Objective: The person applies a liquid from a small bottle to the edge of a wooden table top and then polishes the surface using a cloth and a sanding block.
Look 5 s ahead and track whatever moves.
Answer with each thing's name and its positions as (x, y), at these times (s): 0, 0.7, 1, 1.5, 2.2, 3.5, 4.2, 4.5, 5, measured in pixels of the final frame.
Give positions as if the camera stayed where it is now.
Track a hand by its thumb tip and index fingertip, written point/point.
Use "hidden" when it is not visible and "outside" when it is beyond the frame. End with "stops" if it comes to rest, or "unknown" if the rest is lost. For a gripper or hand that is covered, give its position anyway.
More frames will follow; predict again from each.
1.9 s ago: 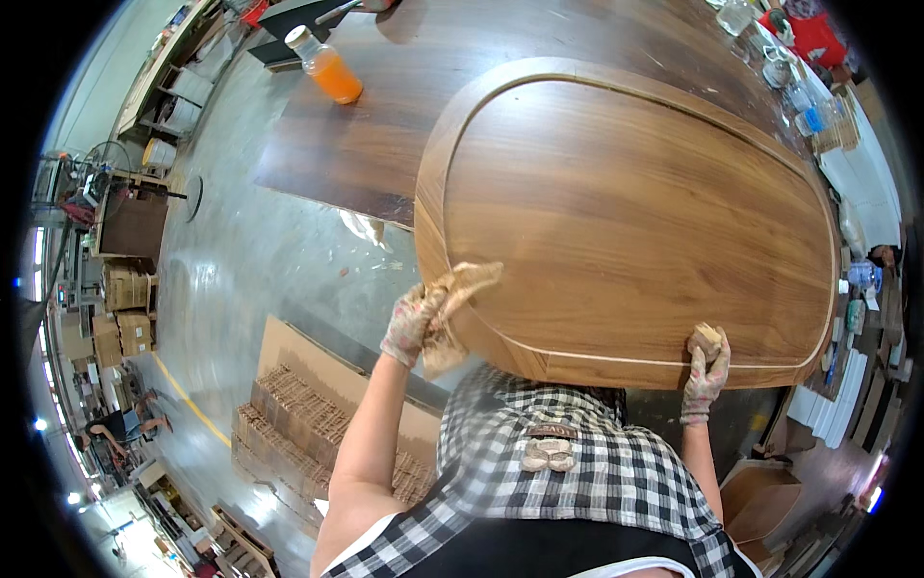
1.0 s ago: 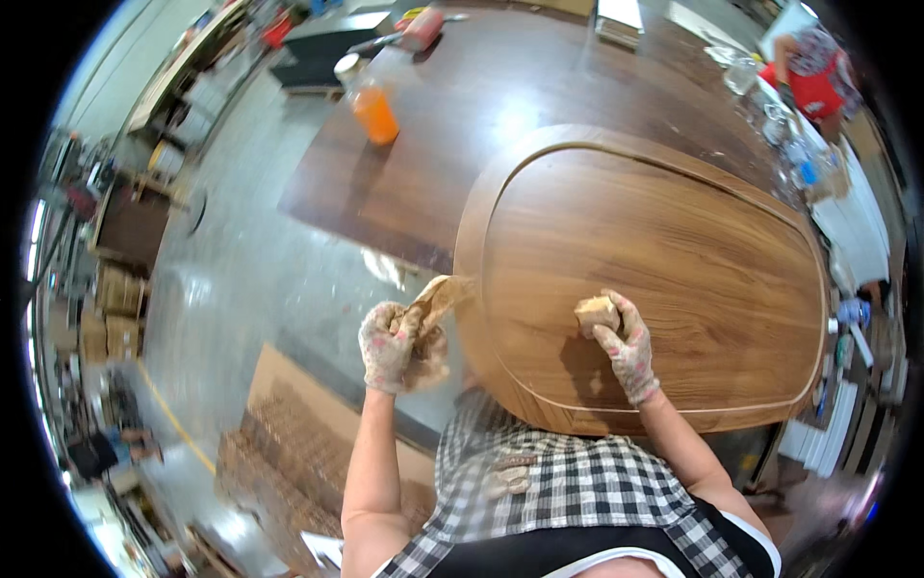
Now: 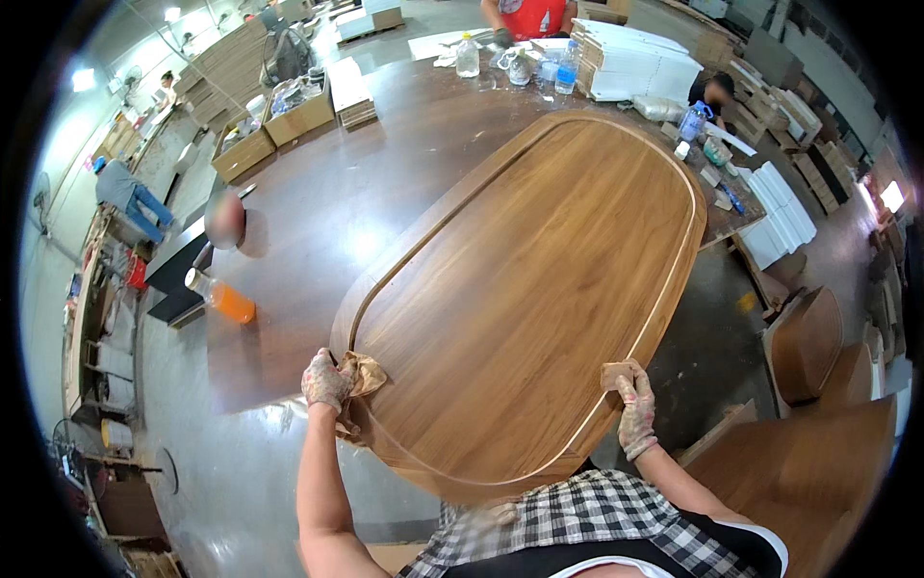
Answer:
oval wooden table top: (527, 296) (504, 303) (485, 305) (487, 307) (486, 295) (486, 284) (548, 231) stops
stained beige cloth: (358, 383) (350, 476) (361, 511) (465, 549) (609, 443) (542, 469) (583, 416) (593, 390) (616, 364)
worn yellow sanding block: (616, 376) (594, 378) (582, 372) (620, 317) (701, 293) (631, 172) (676, 216) (697, 264) (692, 204)
left hand: (347, 361)/(329, 359) (340, 456)/(328, 465) (352, 490)/(343, 496) (447, 530)/(451, 526) (588, 434)/(583, 425) (511, 448)/(518, 440) (573, 397)/(567, 395) (594, 378)/(587, 377) (623, 364)/(614, 356)
right hand: (620, 377)/(623, 360) (596, 380)/(594, 365) (584, 373)/(581, 359) (628, 320)/(619, 304) (706, 294)/(700, 282) (633, 183)/(626, 165) (679, 228)/(674, 207) (699, 274)/(697, 253) (691, 215)/(693, 202)

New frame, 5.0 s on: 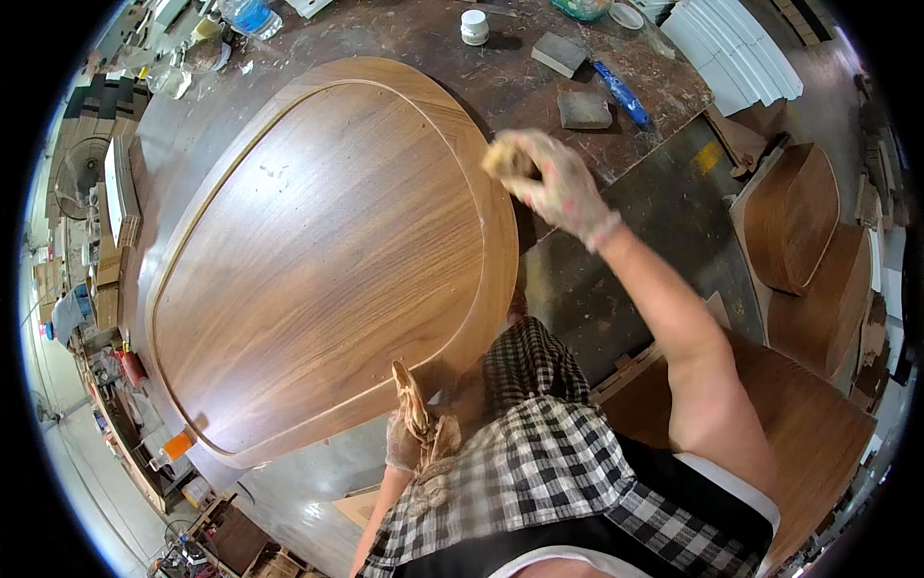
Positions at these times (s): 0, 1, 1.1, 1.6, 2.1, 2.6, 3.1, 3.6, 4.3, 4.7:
stained beige cloth: (426, 419) (372, 424) (347, 417) (376, 403) (381, 402) (337, 456) (335, 451) (355, 449) (320, 495) (308, 487)
worn yellow sanding block: (505, 160) (556, 237) (535, 289) (530, 284) (471, 364) (407, 408) (457, 371) (438, 393) (348, 451) (343, 434)
left hand: (435, 417)/(427, 404) (348, 400)/(357, 398) (324, 403)/(330, 396) (373, 400)/(360, 378) (353, 384)/(348, 387) (319, 434)/(307, 420) (320, 433)/(307, 417) (356, 446)/(340, 424) (310, 479)/(304, 473) (299, 476)/(294, 472)
right hand: (507, 184)/(506, 157) (542, 260)/(549, 238) (522, 306)/(529, 285) (521, 304)/(527, 287) (457, 377)/(466, 355) (406, 412)/(412, 395) (442, 382)/(453, 367) (428, 404)/(436, 388) (351, 457)/(349, 441) (342, 441)/(340, 428)

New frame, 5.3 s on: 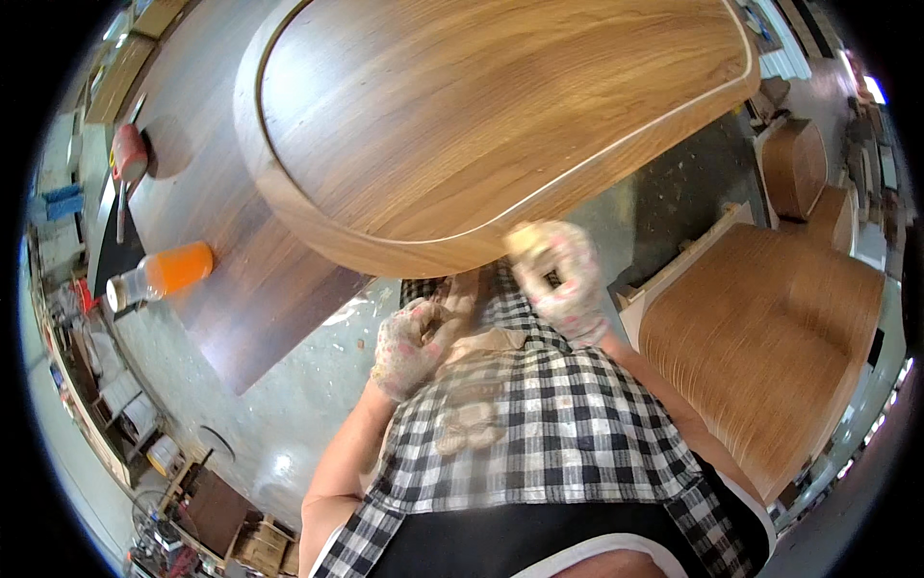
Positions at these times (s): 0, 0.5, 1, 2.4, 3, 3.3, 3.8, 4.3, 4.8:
stained beige cloth: (465, 325) (438, 337) (447, 334) (476, 304) (475, 251) (519, 253) (553, 150) (556, 157) (662, 155)
worn yellow sanding block: (527, 243) (389, 274) (466, 282) (530, 235) (656, 165) (659, 200) (652, 233) (652, 223) (734, 150)
left hand: (457, 324)/(447, 321) (420, 328)/(417, 328) (427, 334)/(426, 325) (440, 309)/(445, 302) (433, 248)/(431, 243) (495, 240)/(513, 215) (603, 160)/(632, 143) (569, 192)/(592, 176) (634, 140)/(657, 134)
right hand: (517, 266)/(530, 232) (401, 294)/(379, 258) (478, 293)/(453, 267) (532, 249)/(535, 223) (642, 176)/(653, 162) (650, 202)/(668, 193) (648, 229)/(672, 219) (641, 230)/(665, 220) (730, 157)/(747, 147)

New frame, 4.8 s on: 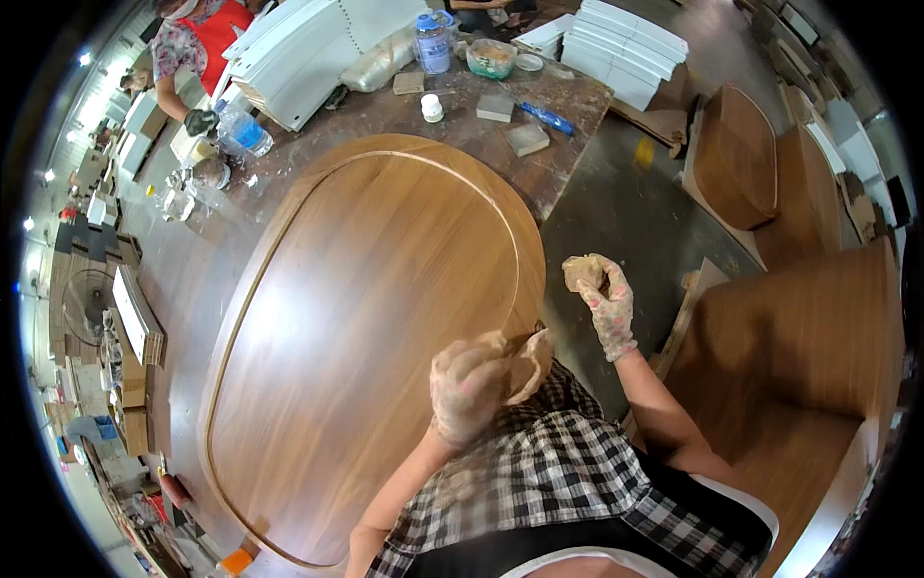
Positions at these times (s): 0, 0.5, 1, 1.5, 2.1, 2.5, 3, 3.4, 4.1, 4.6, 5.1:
stained beige cloth: (517, 364) (505, 318) (515, 321) (508, 325) (505, 321) (509, 318) (504, 274) (498, 267) (499, 294) (485, 345) (492, 340)
worn yellow sanding block: (582, 273) (549, 206) (493, 237) (488, 186) (473, 209) (466, 240) (516, 181) (548, 195) (534, 196) (404, 184) (423, 200)
left hand: (499, 367)/(503, 360) (536, 320)/(539, 301) (554, 317)/(550, 292) (543, 321)/(540, 296) (526, 309)/(531, 292) (526, 312)/(529, 291) (490, 272)/(494, 250) (480, 263)/(475, 245) (509, 307)/(511, 292) (527, 351)/(520, 328) (540, 342)/(529, 318)
right hand: (582, 283)/(590, 259) (550, 218)/(548, 190) (503, 246)/(477, 227) (493, 205)/(478, 192) (482, 221)/(463, 206) (480, 241)/(464, 239) (517, 191)/(507, 166) (547, 206)/(540, 180) (536, 204)/(528, 178) (414, 195)/(392, 180) (429, 208)/(410, 201)

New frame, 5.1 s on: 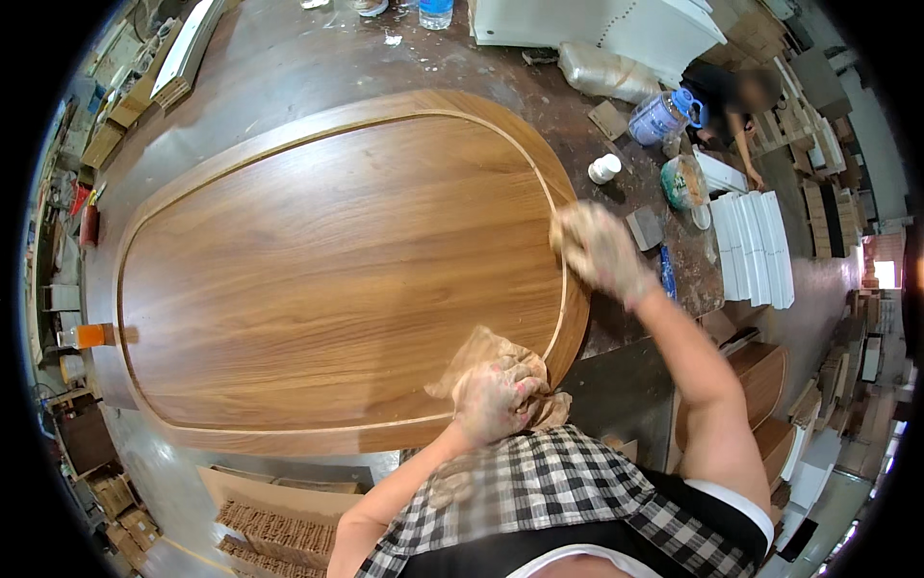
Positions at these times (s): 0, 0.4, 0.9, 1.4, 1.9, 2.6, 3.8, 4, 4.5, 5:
stained beige cloth: (498, 373) (470, 379) (315, 387) (274, 375) (232, 390) (192, 409) (241, 499) (227, 489) (231, 485) (252, 487)
worn yellow sanding block: (564, 231) (541, 157) (435, 102) (398, 110) (239, 160) (133, 242) (155, 411) (207, 438) (241, 439) (288, 446)
left hand: (529, 408)/(539, 386) (477, 397)/(486, 386) (314, 402)/(309, 395) (274, 387)/(266, 380) (235, 409)/(228, 398) (194, 430)/(189, 420) (230, 501)/(229, 494) (217, 489)/(220, 484) (225, 480)/(230, 474) (249, 480)/(257, 473)
right hand: (561, 241)/(555, 220) (533, 174)/(546, 145) (424, 115)/(436, 85) (377, 119)/(394, 103) (234, 171)/(240, 147) (134, 253)/(130, 233) (161, 419)/(153, 409) (208, 441)/(200, 434) (242, 440)/(234, 438) (290, 445)/(277, 439)

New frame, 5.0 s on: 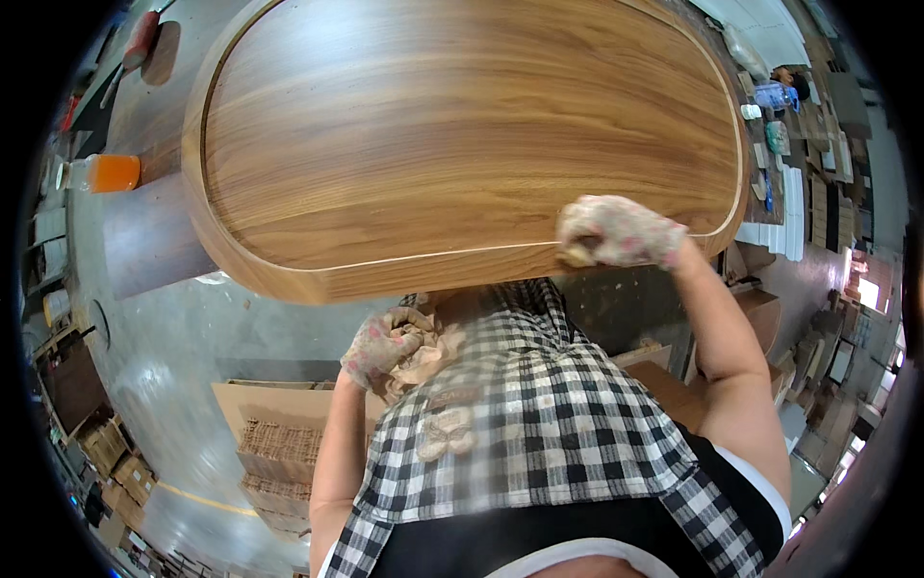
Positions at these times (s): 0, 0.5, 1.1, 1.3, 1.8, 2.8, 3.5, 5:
stained beige cloth: (422, 350) (563, 325) (598, 313) (635, 300) (700, 259) (579, 242) (369, 88) (440, 7)
worn yellow sanding block: (577, 253) (599, 246) (644, 247) (719, 231) (750, 203) (674, 141) (728, 169) (718, 181)
left hand: (422, 338)/(428, 329) (574, 327)/(570, 319) (604, 317)/(601, 313) (638, 300)/(637, 294) (696, 236)/(705, 229) (564, 257)/(570, 244) (320, 63)/(312, 58) outside
right hand: (577, 253)/(558, 247) (612, 246)/(607, 246) (650, 246)/(649, 246) (719, 233)/(713, 229) (753, 215)/(751, 194) (675, 159)/(679, 130) (732, 175)/(732, 160) (719, 191)/(725, 174)

